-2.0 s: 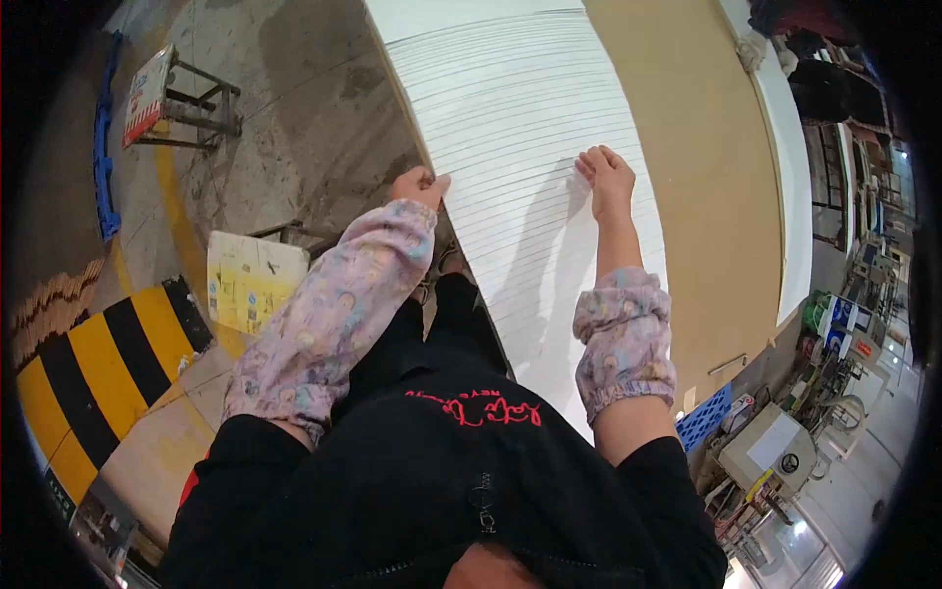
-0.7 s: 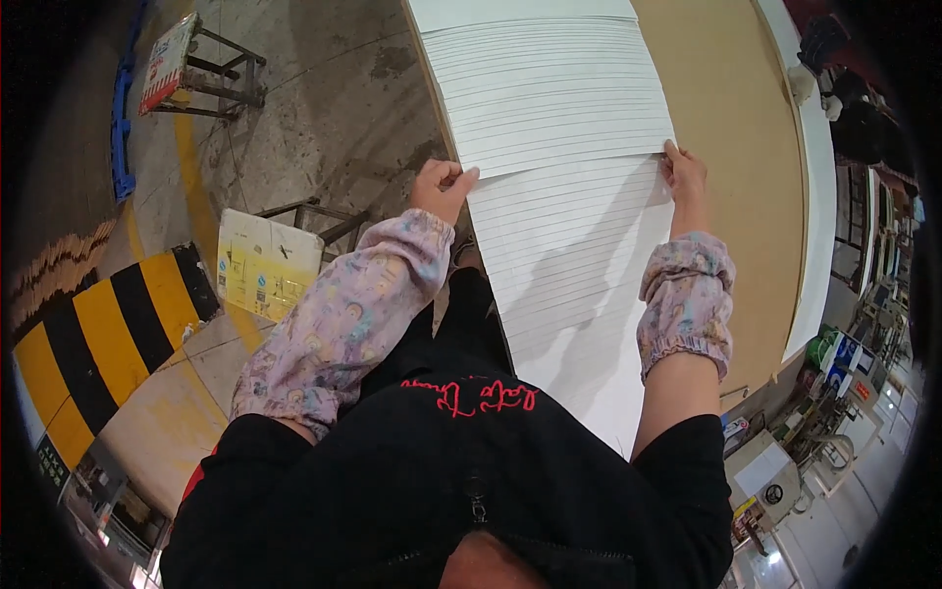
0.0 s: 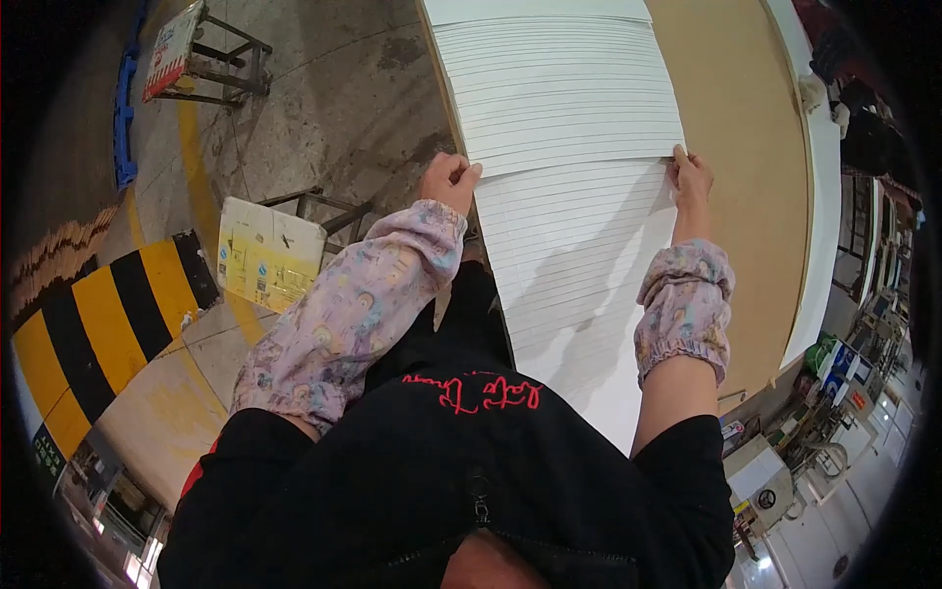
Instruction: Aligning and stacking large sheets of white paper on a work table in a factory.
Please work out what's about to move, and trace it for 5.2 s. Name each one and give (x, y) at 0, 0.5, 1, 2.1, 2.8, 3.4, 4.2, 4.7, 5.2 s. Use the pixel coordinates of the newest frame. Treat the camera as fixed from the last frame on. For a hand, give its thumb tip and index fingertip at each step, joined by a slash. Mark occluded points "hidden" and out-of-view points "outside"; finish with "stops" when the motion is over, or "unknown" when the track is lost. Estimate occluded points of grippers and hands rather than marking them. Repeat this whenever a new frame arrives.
left hand: (478, 169)/(468, 177) (483, 172)/(465, 181) (479, 169)/(468, 168) (478, 175)/(466, 159) (480, 178)/(467, 165) (472, 165)/(464, 160) (478, 160)/(471, 159) (471, 159)/(462, 164) (471, 162)/(447, 151)
right hand: (674, 146)/(676, 149) (676, 148)/(682, 143) (679, 150)/(683, 144) (652, 140)/(654, 145) (654, 138)/(655, 147) (663, 140)/(678, 133) (676, 130)/(677, 138) (671, 136)/(672, 144) (674, 138)/(684, 139)

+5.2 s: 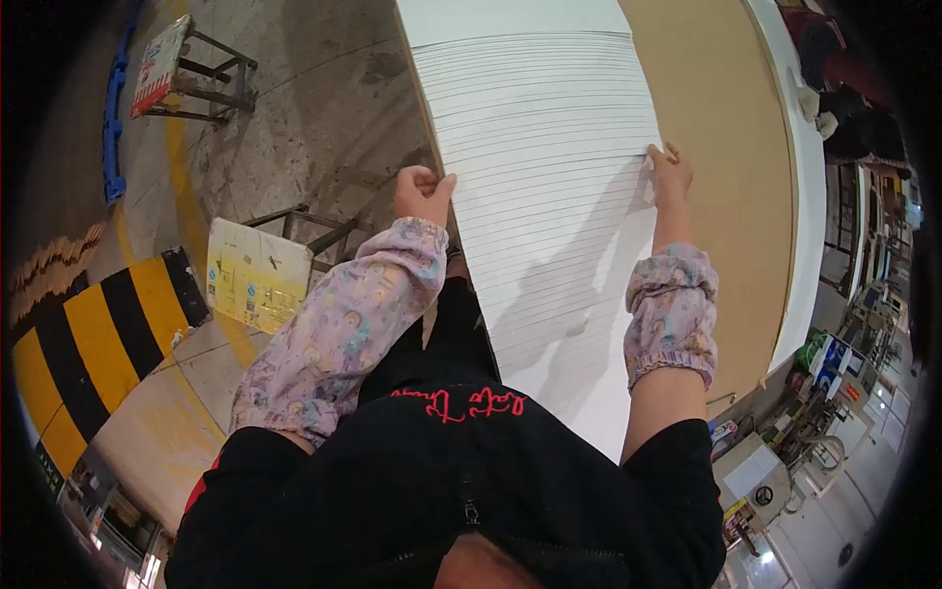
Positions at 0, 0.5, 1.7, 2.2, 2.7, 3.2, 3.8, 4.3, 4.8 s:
fanned stack of large white paper sheets: (548, 165) (553, 173) (547, 208) (558, 204) (550, 172) (545, 160) (558, 160) (559, 159) (551, 155)
left hand: (450, 179)/(428, 169) (479, 172)/(434, 162) (468, 180)/(443, 176) (485, 215)/(448, 214) (455, 160)/(434, 145) (461, 173)/(439, 144) (460, 178)/(442, 149) (459, 183)/(440, 152) (466, 173)/(443, 150)
right hand: (650, 147)/(661, 147) (646, 146)/(656, 145) (643, 164)/(659, 159) (646, 216)/(666, 210) (559, 170)/(561, 160) (525, 160)/(523, 158) (525, 148)/(527, 154) (526, 151)/(527, 157) (537, 153)/(535, 158)

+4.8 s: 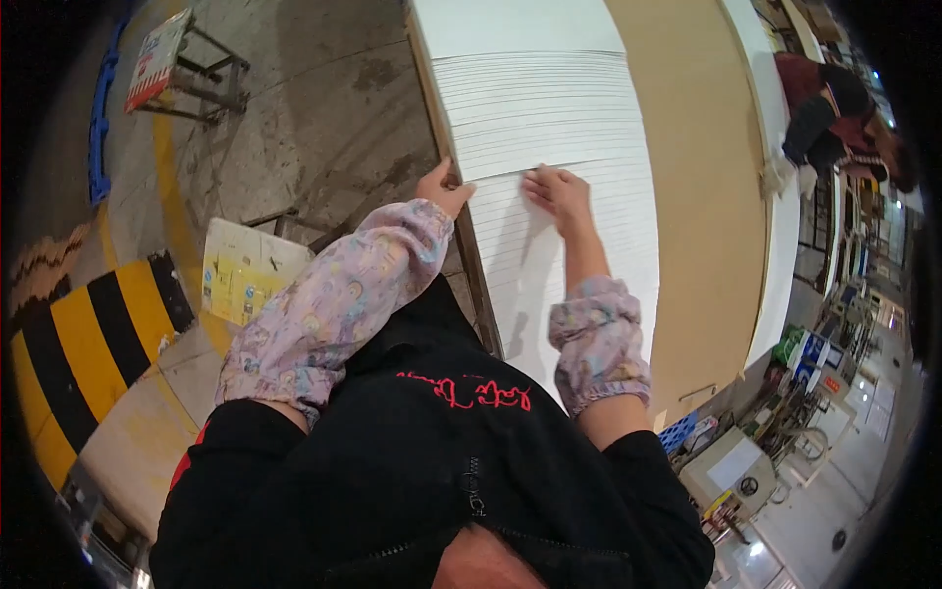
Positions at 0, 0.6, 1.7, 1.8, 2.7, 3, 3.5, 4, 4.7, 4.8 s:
left hand: (473, 186)/(448, 161) (466, 187)/(442, 156) (459, 172)/(447, 150) (461, 169)/(449, 153) (458, 164)/(449, 170) (458, 166)/(448, 168) (466, 170)/(452, 167) (464, 174)/(453, 175) (465, 165)/(445, 173) (468, 166)/(446, 175)
right hand: (541, 169)/(538, 173) (628, 141)/(637, 145) (632, 136)/(635, 144) (631, 137)/(634, 144) (631, 140)/(635, 143) (627, 142)/(644, 140) (627, 141)/(646, 140) (580, 151)/(580, 148) (530, 150)/(526, 154) (524, 153)/(525, 158)

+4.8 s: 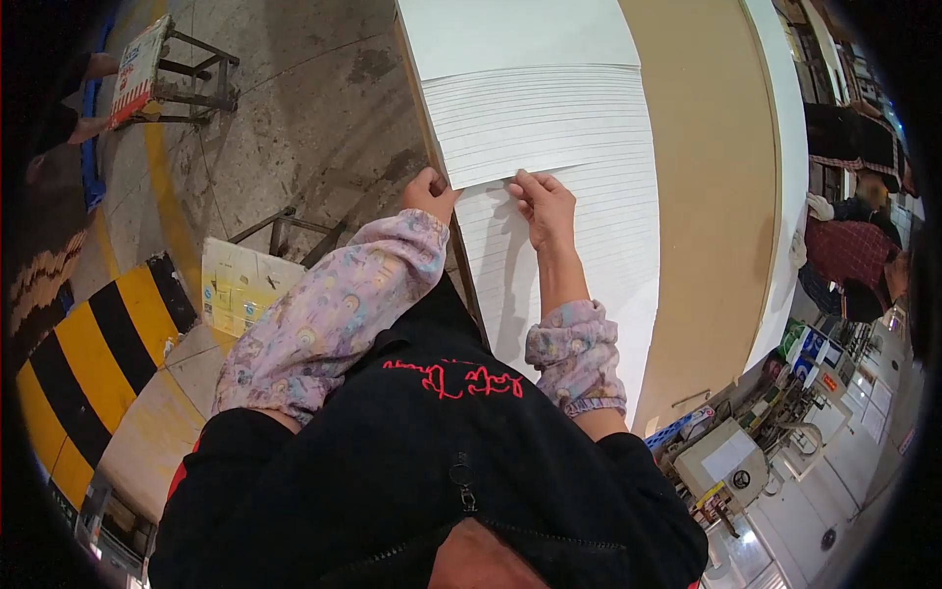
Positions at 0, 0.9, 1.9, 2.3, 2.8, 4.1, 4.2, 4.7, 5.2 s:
fanned stack of large white paper sheets: (555, 175) (551, 173) (553, 175) (574, 170) (542, 161) (560, 159) (559, 159) (560, 157) (550, 157)
left hand: (463, 185)/(440, 195) (460, 180)/(439, 190) (451, 181)/(438, 190) (454, 174)/(440, 180) (450, 179)/(428, 185) (445, 161)/(432, 172) (440, 156)/(430, 169) (454, 162)/(432, 172) (445, 163)/(427, 154)
right hand: (522, 174)/(523, 178) (522, 176)/(509, 175) (514, 183)/(495, 179) (524, 174)/(511, 170) (510, 158)/(507, 166) (516, 159)/(498, 153) (508, 162)/(491, 154) (518, 144)/(516, 154) (596, 142)/(594, 144)

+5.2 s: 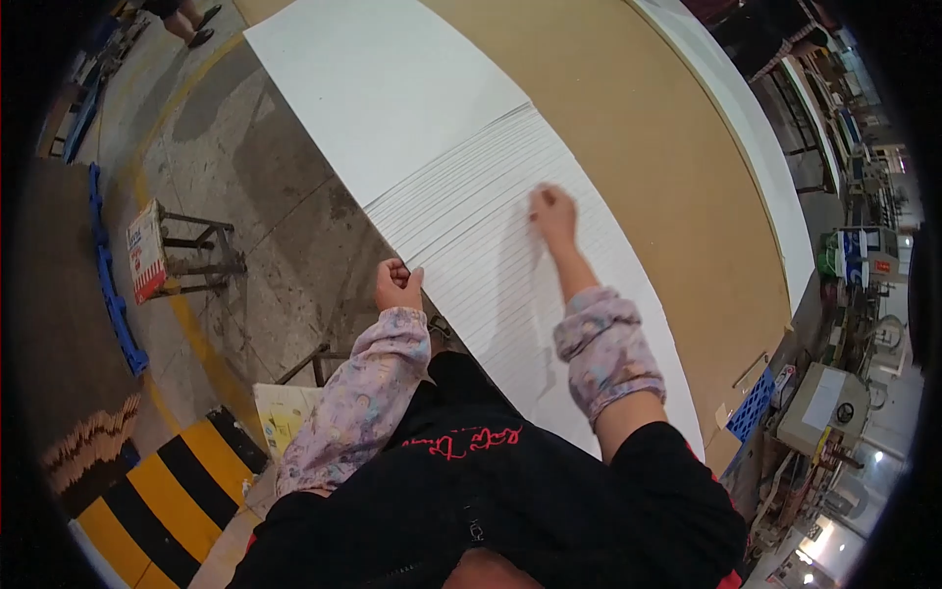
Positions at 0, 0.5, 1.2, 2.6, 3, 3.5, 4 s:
left hand: (419, 269)/(403, 268) (415, 270)/(403, 262) (417, 275)/(403, 265) (411, 253)/(412, 255) (413, 246)/(412, 258) (416, 244)/(411, 258) (412, 231)/(410, 250)
right hand: (534, 193)/(535, 195) (567, 171)/(575, 160) (564, 169)/(574, 151) (575, 169)/(573, 168) (574, 156)/(562, 161) (563, 166)/(561, 183) (561, 161)/(556, 179)

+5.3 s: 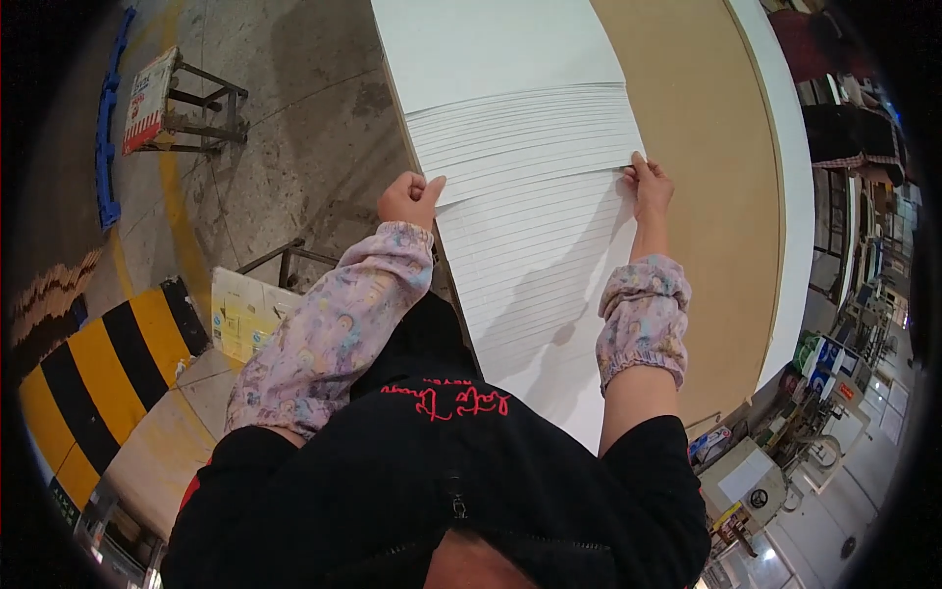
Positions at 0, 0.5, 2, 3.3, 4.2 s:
fanned stack of large white paper sheets: (533, 188) (536, 190) (535, 200) (553, 263) (547, 259)
left hand: (441, 181)/(428, 194) (450, 210)/(433, 192) (417, 200)/(408, 176) (401, 146)/(385, 127) (392, 142)/(380, 122)
right hand: (635, 153)/(639, 157) (632, 161)/(641, 157) (603, 188)/(636, 172) (605, 381)/(630, 385) (605, 376)/(630, 379)

